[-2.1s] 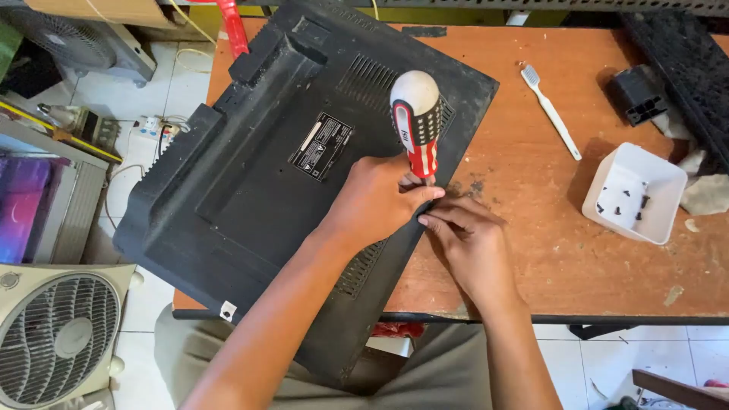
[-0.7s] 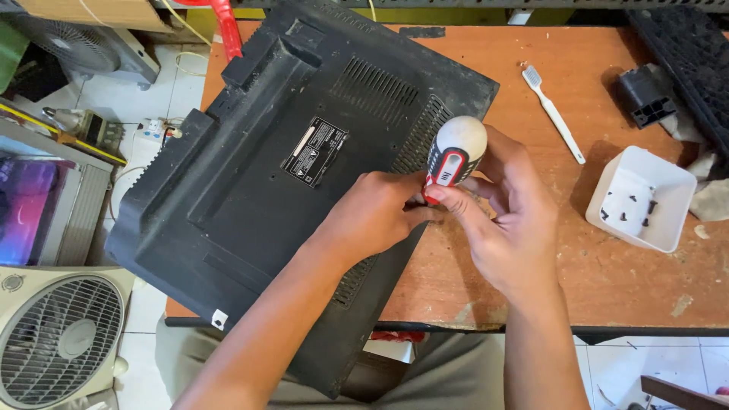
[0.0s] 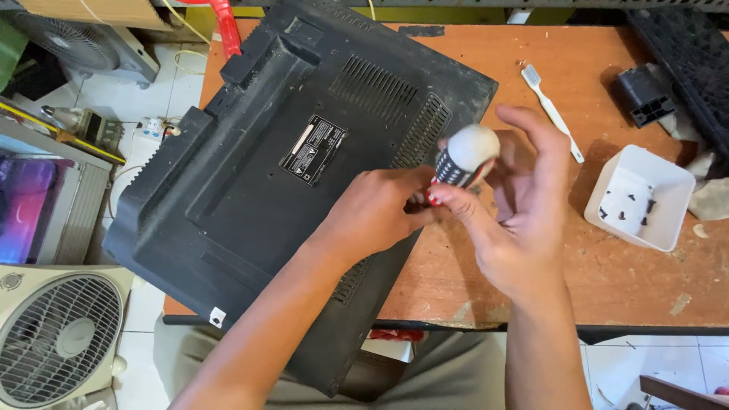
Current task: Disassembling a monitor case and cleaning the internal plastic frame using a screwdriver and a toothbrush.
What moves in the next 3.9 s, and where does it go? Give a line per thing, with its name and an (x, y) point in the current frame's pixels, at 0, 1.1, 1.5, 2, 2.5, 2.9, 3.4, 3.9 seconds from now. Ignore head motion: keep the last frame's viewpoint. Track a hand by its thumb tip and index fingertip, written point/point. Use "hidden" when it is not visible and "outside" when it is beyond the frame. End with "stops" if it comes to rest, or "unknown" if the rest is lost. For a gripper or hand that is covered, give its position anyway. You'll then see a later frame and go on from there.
red and white star-patterned screwdriver: (459, 169) (462, 170) (432, 169) (418, 166) (381, 142) (439, 165) (605, 187) (600, 149)
small black screw: hidden hidden hidden (438, 214) (628, 178) hidden hidden hidden
left hand: (443, 215)/(426, 196) (420, 213)/(438, 191) (427, 216)/(423, 202) (436, 201)/(419, 197) (417, 185)/(415, 179) (431, 223)/(431, 201) (422, 248)/(421, 173) (420, 248)/(419, 180)
right hand: (433, 187)/(499, 115) (429, 182)/(467, 106) (428, 181)/(454, 121) (421, 223)/(435, 192) (641, 186)/(637, 175) (461, 242)/(516, 162) (591, 200)/(719, 157) (579, 149)/(692, 127)

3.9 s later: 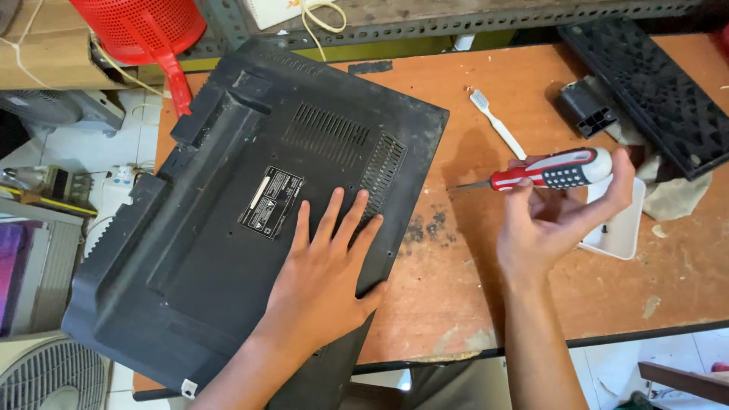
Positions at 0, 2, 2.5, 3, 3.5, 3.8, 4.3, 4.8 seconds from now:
red and white star-patterned screwdriver: (541, 175) outside outside outside outside outside outside outside
left hand: (388, 285)/(378, 218) outside/(303, 403) outside outside outside outside/(313, 408) outside outside
right hand: (524, 174)/(616, 152) (397, 366)/outside outside outside outside outside outside outside

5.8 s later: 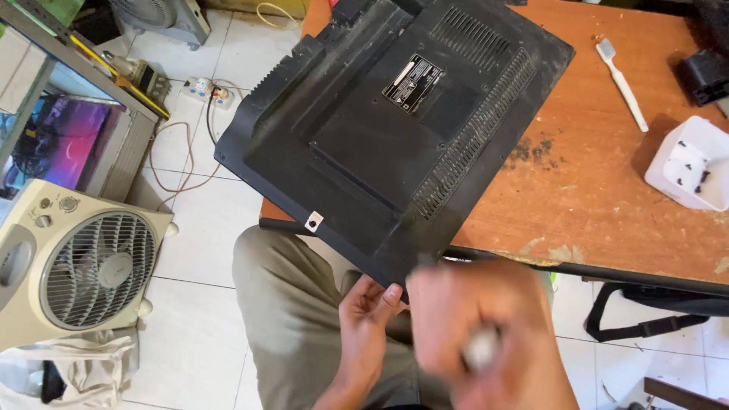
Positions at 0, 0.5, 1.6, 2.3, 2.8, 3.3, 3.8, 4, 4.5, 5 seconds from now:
red and white star-patterned screwdriver: (476, 344) (452, 374) (440, 360) (448, 322) (425, 286) (505, 259) (470, 310) (461, 299) (506, 302) (501, 308)
left hand: (397, 287)/(397, 288) (399, 287)/(387, 307) (419, 286)/(428, 263) (411, 287)/(412, 282) (409, 298)/(404, 281) (431, 297)/(427, 272) (420, 302)/(420, 269) (416, 286)/(417, 278) (424, 286)/(426, 282) (425, 282)/(428, 279)
right hand: (447, 389)/(464, 371) (399, 376)/(449, 377) (412, 370)/(423, 357) (422, 359)/(429, 338) (422, 332)/(413, 307) (486, 289)/(486, 279) (465, 348)/(448, 330) (398, 301)/(424, 280) (454, 285)/(479, 297) (473, 311)/(480, 322)

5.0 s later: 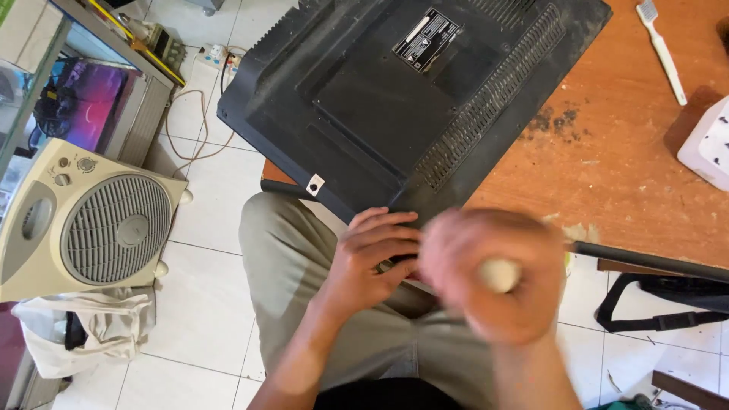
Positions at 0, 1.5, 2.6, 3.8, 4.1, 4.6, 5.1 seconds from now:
red and white star-patterned screwdriver: (492, 274) (429, 237) (419, 234) (356, 208) (357, 206) (357, 241) (372, 254)
left hand: (424, 253)/(428, 250) (383, 259)/(375, 263) (408, 253)/(404, 241) (400, 246)/(372, 220) (401, 244)/(375, 219) (410, 249)/(406, 248) (406, 261)/(412, 262)
right hand: (461, 275)/(469, 288) (383, 237)/(395, 232) (437, 268)/(407, 192) (423, 267)/(414, 261) (427, 262)/(417, 259) (413, 271)/(416, 249) (416, 267)/(415, 254)

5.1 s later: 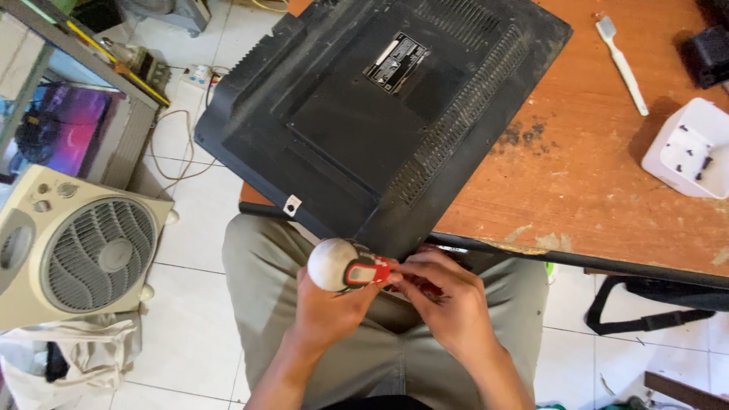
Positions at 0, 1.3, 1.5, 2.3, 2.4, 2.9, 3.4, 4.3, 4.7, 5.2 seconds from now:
red and white star-patterned screwdriver: (353, 269) (411, 300) (415, 284) (411, 293) (410, 296) (394, 295) (374, 287) (318, 285) (330, 238) (291, 199)
left hand: (387, 274)/(392, 275) (386, 271)/(391, 264) (398, 270)/(395, 258) (377, 278)/(386, 267) (377, 277)/(389, 260) (383, 281)/(384, 266) (374, 291)/(385, 260) (394, 271)/(346, 256) (406, 256)/(367, 265) (349, 197)/(324, 208)
right hand: (396, 279)/(395, 267) (402, 288)/(398, 267) (401, 294)/(401, 271) (403, 296)/(399, 269) (398, 294)/(400, 269) (409, 285)/(397, 270) (408, 288)/(395, 269) (404, 272)/(400, 263) (414, 300)/(415, 300) (526, 273)/(503, 270)

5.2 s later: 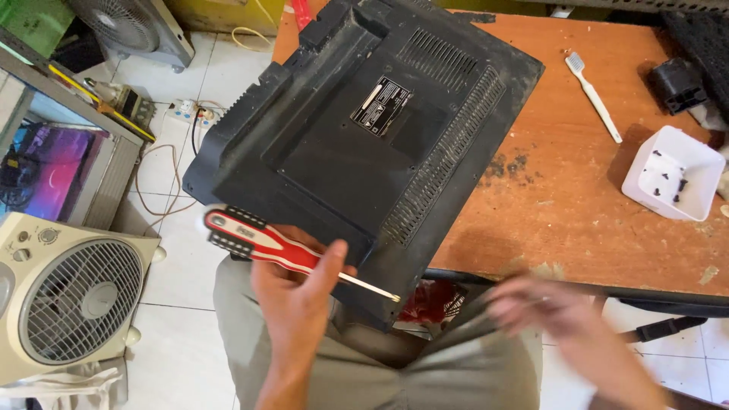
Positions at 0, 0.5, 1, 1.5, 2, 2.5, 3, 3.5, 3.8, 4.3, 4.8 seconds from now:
red and white star-patterned screwdriver: (285, 251) (366, 190) (615, 105) (666, 24) (630, 39) (626, 19) (616, 3) (601, 4) (613, 8) (610, 7) (606, 3)
left hand: (343, 245)/(318, 257) (432, 215)/(396, 240) (550, 128)/(520, 127) (536, 64)/(531, 62) (526, 57)/(534, 57) (523, 60)/(531, 61) (543, 57)/(564, 43) (540, 67)/(550, 45) (557, 61)/(546, 59) (549, 65)/(542, 63) (555, 63)/(544, 60)
right hand: (523, 308)/(500, 304) (630, 157)/(643, 135) (624, 80)/(591, 93) (664, 18)/(647, 25) (613, 36)/(616, 36) (601, 19)/(609, 16) (588, 11)/(585, 26) outside outside outside outside

